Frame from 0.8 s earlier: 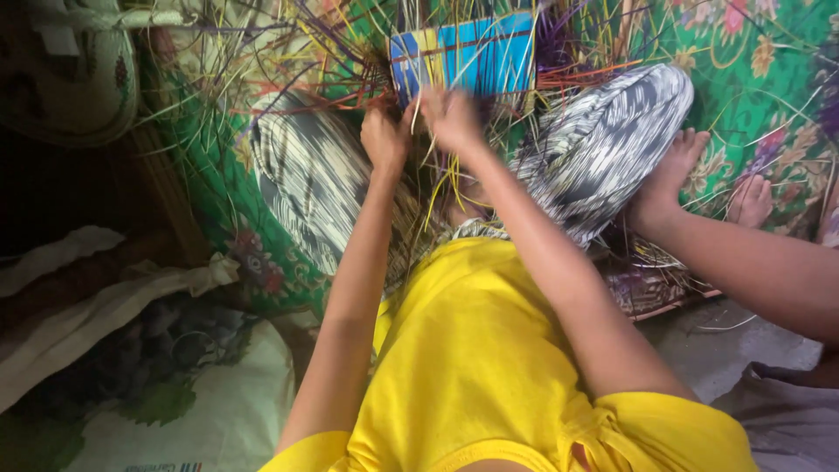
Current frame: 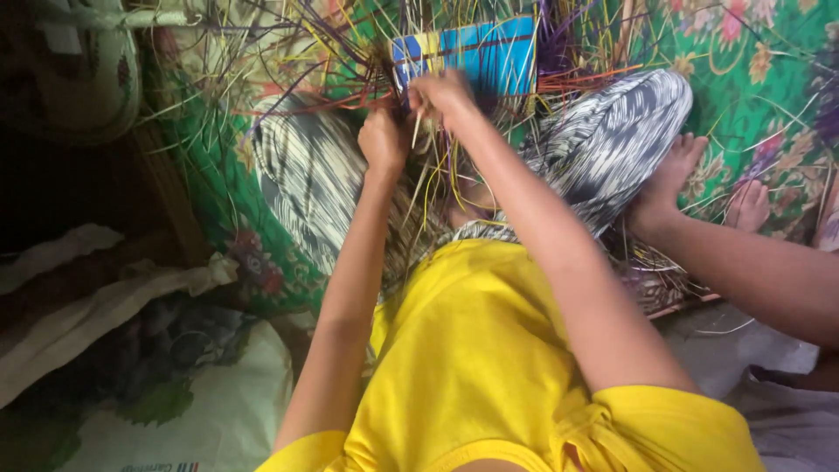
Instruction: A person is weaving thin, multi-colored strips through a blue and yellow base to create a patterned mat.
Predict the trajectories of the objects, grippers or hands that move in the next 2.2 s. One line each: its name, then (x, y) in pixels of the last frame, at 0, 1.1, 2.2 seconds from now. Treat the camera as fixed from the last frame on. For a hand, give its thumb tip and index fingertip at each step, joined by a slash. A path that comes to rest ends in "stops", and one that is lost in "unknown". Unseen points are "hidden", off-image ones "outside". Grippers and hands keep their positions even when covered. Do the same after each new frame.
blue and yellow weaving base with strips: (463, 62) (455, 68) (450, 49)
thin pale straw strip: (418, 123) (435, 114) (459, 82)
left hand: (415, 114)/(393, 115) (419, 106)/(406, 112) (426, 93)/(413, 103)
right hand: (414, 88)/(415, 89) (425, 147)/(422, 141) (446, 112)/(451, 107)

